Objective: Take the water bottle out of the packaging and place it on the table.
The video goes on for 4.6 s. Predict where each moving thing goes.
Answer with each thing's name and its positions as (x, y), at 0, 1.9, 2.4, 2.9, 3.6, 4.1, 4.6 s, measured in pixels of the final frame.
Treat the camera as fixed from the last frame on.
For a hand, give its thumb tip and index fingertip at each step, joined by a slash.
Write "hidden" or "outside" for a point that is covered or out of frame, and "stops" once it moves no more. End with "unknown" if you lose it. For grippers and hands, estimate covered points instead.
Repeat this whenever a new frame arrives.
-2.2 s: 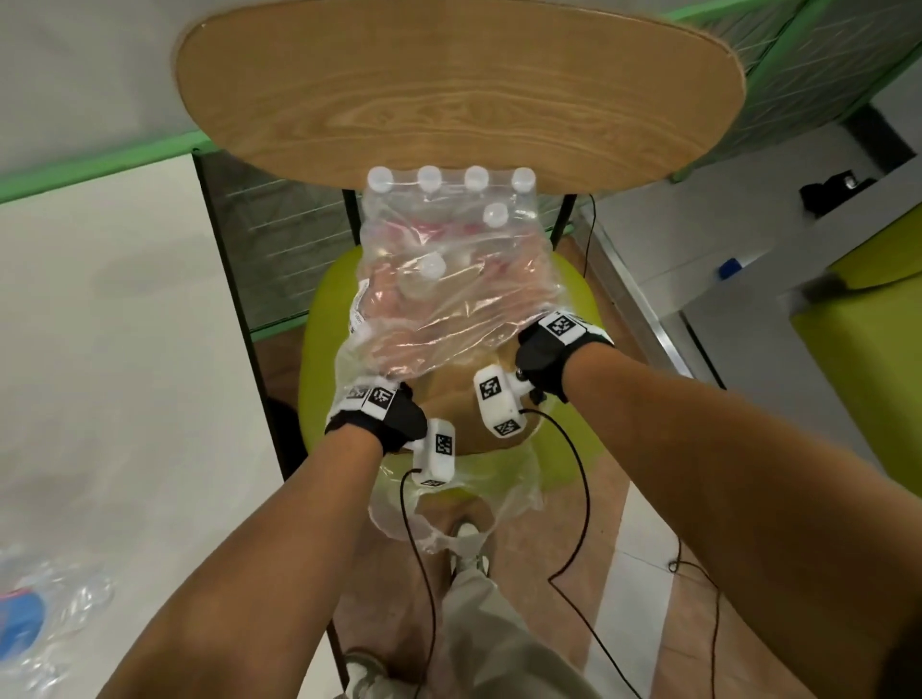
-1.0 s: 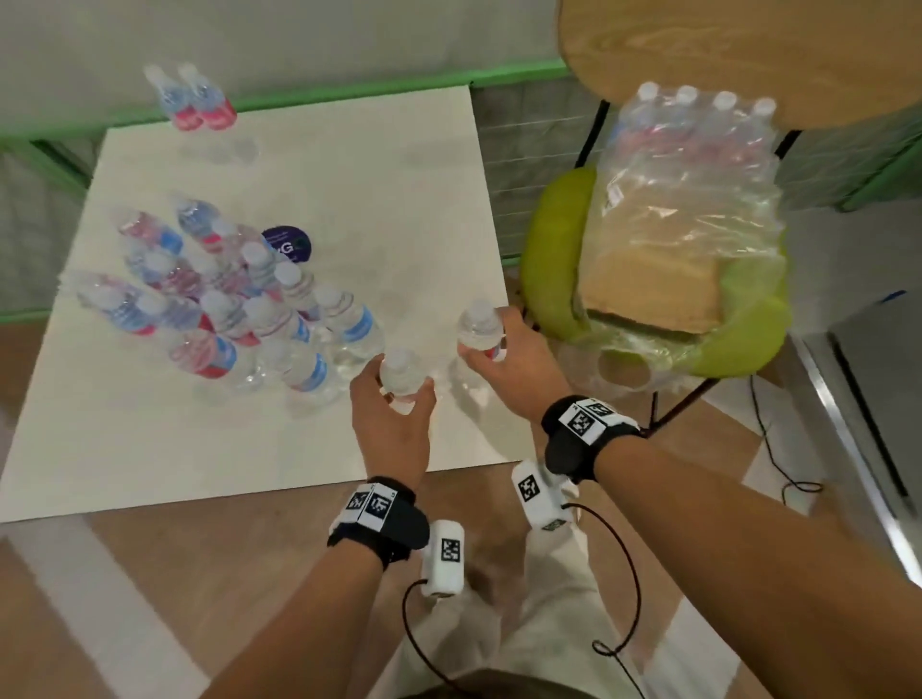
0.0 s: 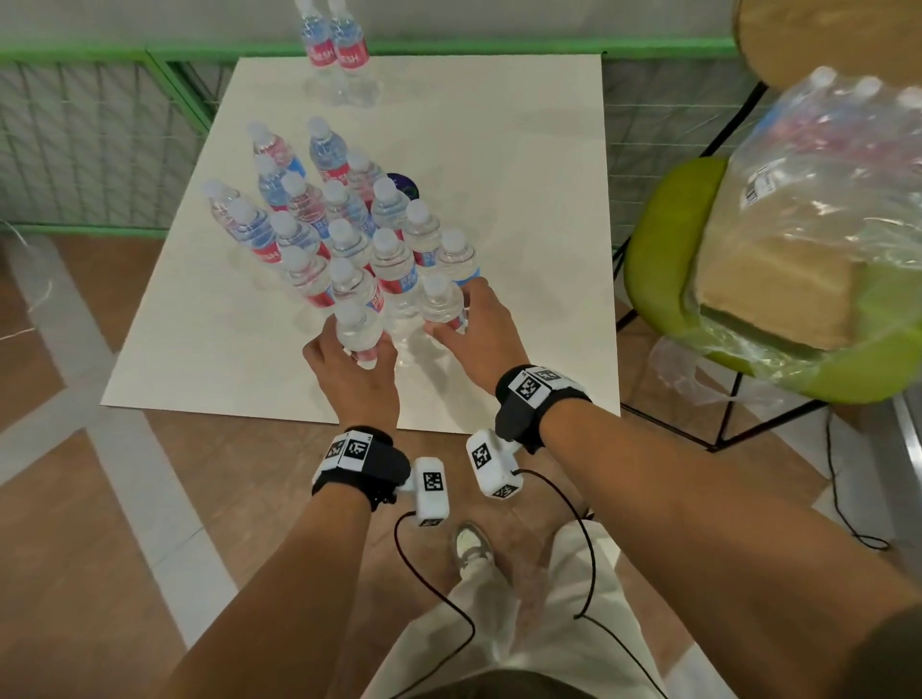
clear plastic bottle packaging: (821, 223) (853, 161) (841, 168) (829, 174) (832, 210) stops
small water bottle: (850, 115) hidden hidden (761, 203) (774, 294) (524, 336) (406, 342)
small water bottle: (896, 127) (890, 131) (859, 146) (832, 158) (838, 274) (597, 316) (480, 301)
right hand: (429, 324)/(453, 296) (891, 208)/(886, 212) unknown

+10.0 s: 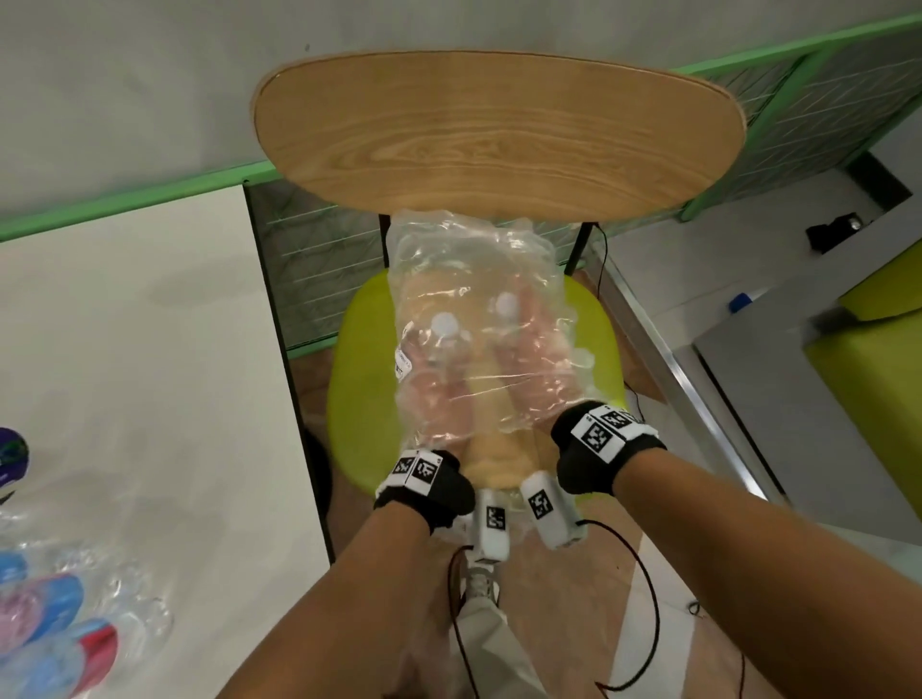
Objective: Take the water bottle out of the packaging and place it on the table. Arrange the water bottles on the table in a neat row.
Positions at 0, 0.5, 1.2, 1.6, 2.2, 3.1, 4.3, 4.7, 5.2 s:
clear plastic bottle packaging: (483, 317) (475, 294) (497, 294) stops
small water bottle: (442, 350) (436, 322) (431, 478) (207, 670) outside outside hidden hidden hidden
small water bottle: (509, 331) (498, 366) (496, 454) (325, 619) (115, 675) outside hidden hidden hidden
left hand: (455, 480)/(460, 420) (432, 381)/(412, 381) (455, 494)/(423, 448) (261, 654)/(205, 623) outside outside outside outside outside
right hand: (555, 460)/(510, 392) (508, 400)/(507, 396) (485, 467)/(505, 444) (335, 617)/(340, 559) (131, 661)/(146, 599) outside/(12, 571) outside outside outside

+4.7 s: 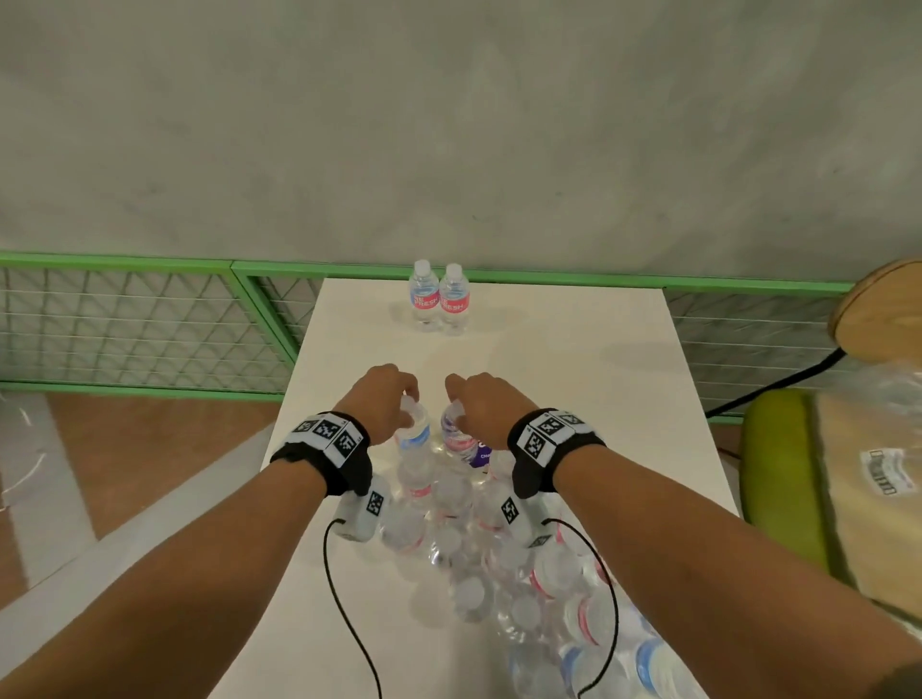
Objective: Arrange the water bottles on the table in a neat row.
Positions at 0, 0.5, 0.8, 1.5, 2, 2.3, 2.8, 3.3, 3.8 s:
small water bottle: (413, 429) (480, 328) (498, 301) (492, 298) (486, 300) (487, 299) (484, 290) stops
small water bottle: (460, 431) (520, 322) (532, 299) (523, 295) stops
left hand: (411, 420)/(412, 400) (492, 304)/(475, 293) (508, 275)/(490, 266) (500, 279)/(490, 268) (499, 279)/(475, 269) (501, 278)/(476, 269) (508, 267)/(486, 251) (474, 354)/(458, 346) (418, 477)/(426, 449)
right hand: (461, 414)/(463, 401) (521, 303)/(527, 295) (535, 281)/(539, 276) (523, 277)/(531, 267) (521, 278)/(526, 270) (518, 277)/(527, 270) (515, 281)/(530, 258) (499, 347)/(513, 345) (506, 464)/(509, 444)

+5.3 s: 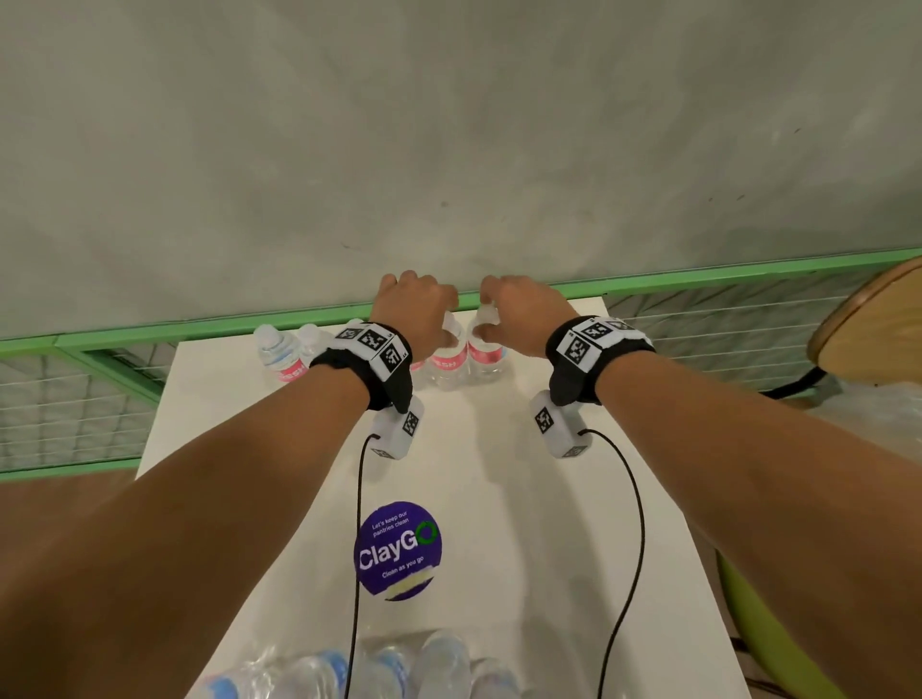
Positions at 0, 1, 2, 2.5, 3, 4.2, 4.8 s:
small water bottle: (448, 350) (449, 352) (454, 331) stops
small water bottle: (486, 346) (485, 344) (493, 328) stops
small water bottle: hidden hidden outside outside outside (267, 419) (269, 413)
small water bottle: hidden hidden outside outside outside (306, 411) (310, 409)
left hand: (453, 332)/(451, 304) (453, 326)/(445, 308) (191, 586)/(190, 547) outside outside/(157, 655) (279, 388)/(251, 369) (270, 391)/(258, 373)
right hand: (480, 328)/(490, 305) (499, 320)/(483, 306) (243, 568)/(278, 560) outside outside (292, 387)/(305, 363) (289, 384)/(310, 361)

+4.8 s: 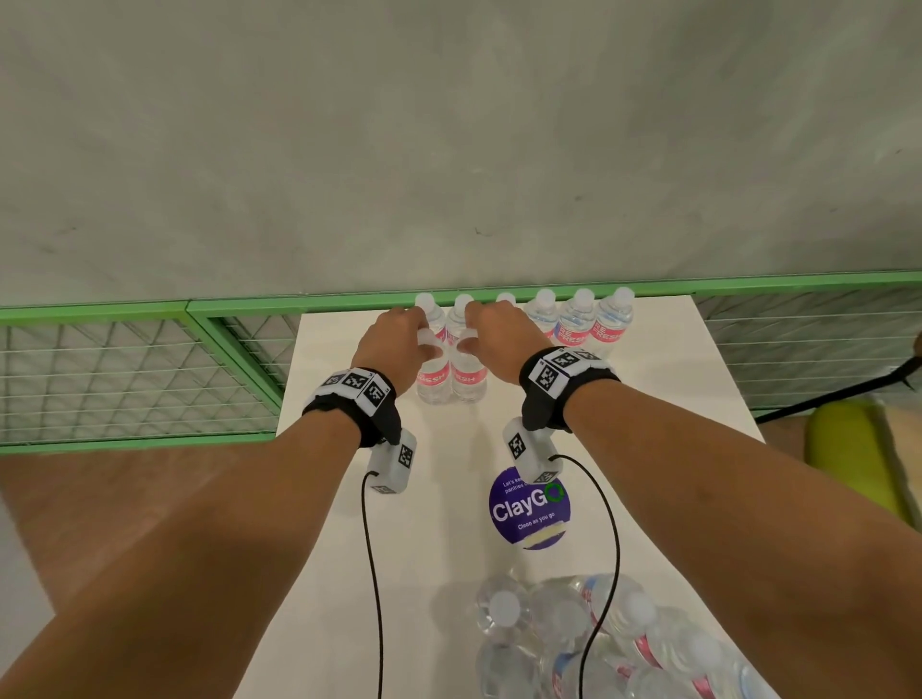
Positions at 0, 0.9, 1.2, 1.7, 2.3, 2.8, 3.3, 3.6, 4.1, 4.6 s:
small water bottle: (503, 607) (503, 607) (503, 607) (502, 607) (500, 579) (523, 394) (512, 364) stops
small water bottle: (563, 614) (563, 614) (563, 614) (559, 621) (556, 592) (562, 390) (548, 358) stops
left hand: (437, 349)/(424, 332) (439, 345)/(413, 318) (458, 382)/(435, 363) (516, 631)/(516, 571) (503, 586)/(505, 555) (527, 373)/(526, 357) (515, 340)/(509, 321) (508, 342)/(516, 321) (529, 346)/(510, 318) (519, 341)/(510, 324)
right hand: (460, 342)/(474, 324) (464, 345)/(477, 309) (502, 357)/(527, 340) (567, 653)/(578, 613) (577, 607)/(576, 567) (575, 371)/(574, 354) (556, 334)/(553, 320) (549, 333)/(557, 314) (557, 334)/(554, 317) (558, 335)/(554, 324)

